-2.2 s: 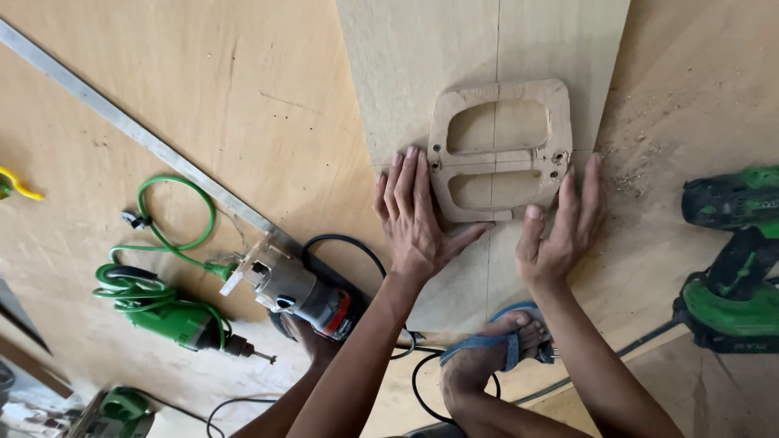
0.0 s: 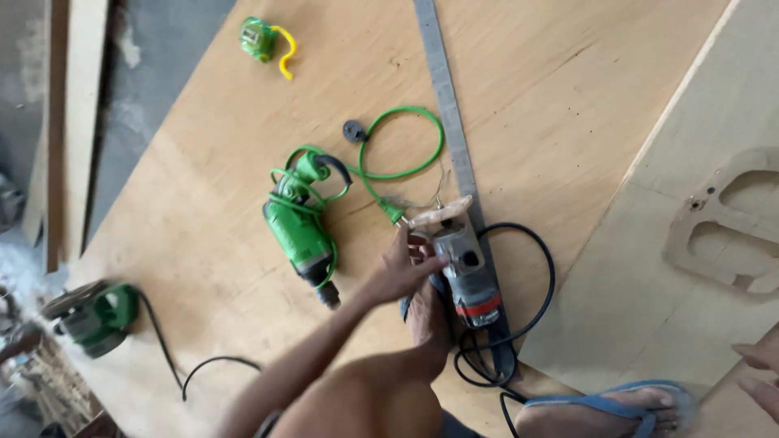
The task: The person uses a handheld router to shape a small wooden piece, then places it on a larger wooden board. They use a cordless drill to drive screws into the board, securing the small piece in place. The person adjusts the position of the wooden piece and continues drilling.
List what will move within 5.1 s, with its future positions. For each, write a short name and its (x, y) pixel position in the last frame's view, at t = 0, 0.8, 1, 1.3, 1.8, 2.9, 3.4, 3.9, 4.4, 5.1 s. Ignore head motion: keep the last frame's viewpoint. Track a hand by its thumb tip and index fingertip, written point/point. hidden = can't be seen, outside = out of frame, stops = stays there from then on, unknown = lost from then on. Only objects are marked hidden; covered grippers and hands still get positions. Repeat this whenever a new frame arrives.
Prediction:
handheld trim router: (465, 265) (466, 250) (462, 237) (452, 249) (468, 267) (554, 93) (607, 254) (776, 371) outside outside
left hand: (443, 261)/(426, 243) (455, 234)/(437, 203) (450, 226)/(465, 219) (441, 244)/(465, 225) (463, 278)/(477, 244) (551, 133)/(530, 79) (640, 249)/(618, 236) (535, 277)/(550, 259) (408, 266)/(426, 238) (403, 259)/(428, 226)
right hand: (746, 381)/(742, 351) (444, 297)/(467, 286) (432, 292)/(469, 271) (474, 275)/(484, 258) (513, 291)/(491, 308) (641, 282)/(653, 274) (582, 295)/(624, 248) (778, 425)/outside outside outside

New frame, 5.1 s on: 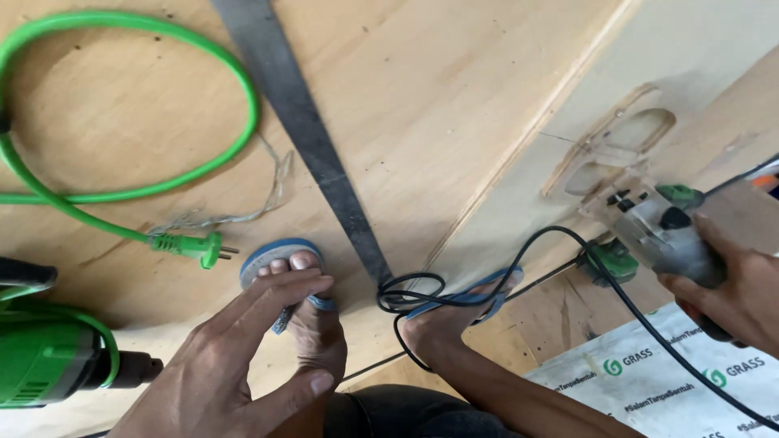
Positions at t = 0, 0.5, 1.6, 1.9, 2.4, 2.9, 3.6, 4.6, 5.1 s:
handheld trim router: (667, 243) (669, 236) (658, 274) (626, 238) (667, 261) (728, 264) (749, 310) (737, 294) (647, 220)
plywood board with attached wooden template: (609, 158) (609, 158) (597, 164) (604, 144) (649, 182) (768, 265) outside outside (647, 171)
left hand: (315, 383)/(322, 287) (321, 387)/(324, 290) (591, 219)/(569, 142) (596, 191)/(560, 133) (703, 214)/(695, 169) outside outside outside (705, 201)/(642, 171)
right hand: (674, 281)/(706, 216) (683, 282)/(706, 210) (634, 301)/(668, 277) (610, 257)/(616, 238) (634, 291)/(697, 264) (702, 302)/outside (704, 326)/(774, 273) (694, 310)/(768, 262) unknown

